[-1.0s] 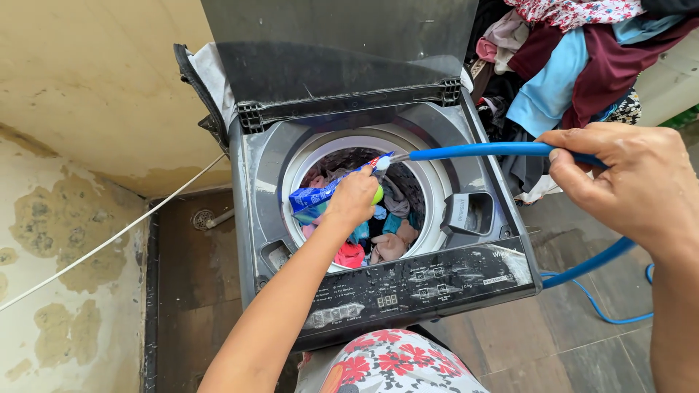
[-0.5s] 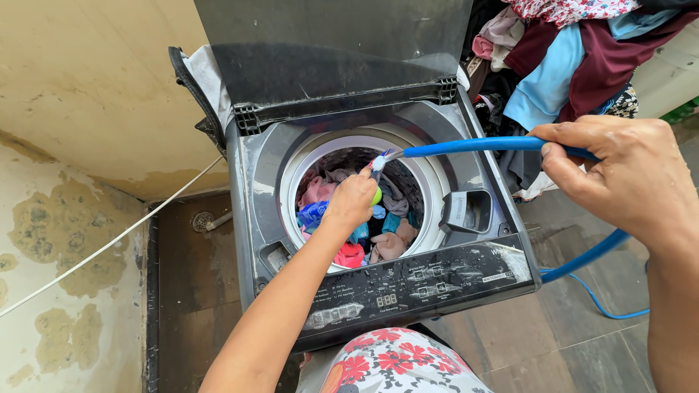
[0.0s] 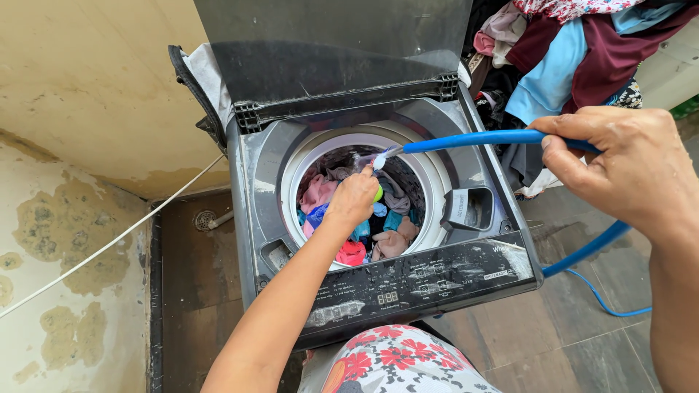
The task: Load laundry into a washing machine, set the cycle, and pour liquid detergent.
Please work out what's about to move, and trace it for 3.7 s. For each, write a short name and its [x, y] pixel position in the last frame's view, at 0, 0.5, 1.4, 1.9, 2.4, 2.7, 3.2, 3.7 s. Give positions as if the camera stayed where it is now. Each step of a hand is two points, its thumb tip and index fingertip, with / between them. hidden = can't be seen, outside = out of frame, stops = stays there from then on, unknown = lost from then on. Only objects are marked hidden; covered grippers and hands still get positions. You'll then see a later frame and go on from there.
blue water hose: [509, 136] [509, 136] [497, 151] [498, 149] [499, 150] [498, 151] [503, 171] [501, 266]
blue detergent pouch: [322, 212] [381, 161] [399, 177] [399, 176] [397, 177] [387, 173] [376, 129] [346, 115]
green measuring cap: [378, 192] [376, 190] [373, 174] [373, 173] [372, 172] [366, 170] [356, 156] [334, 137]
left hand: [365, 199]/[370, 191] [371, 202]/[370, 186] [382, 186]/[387, 161] [381, 185]/[386, 159] [381, 186]/[386, 159] [379, 188]/[380, 160] [359, 172]/[361, 140] [349, 152]/[335, 118]
right hand: [550, 139]/[540, 121] [550, 138]/[540, 120] [529, 155]/[521, 138] [534, 153]/[523, 137] [533, 153]/[521, 138] [533, 155]/[523, 139] [517, 176]/[511, 160] [398, 229]/[389, 219]

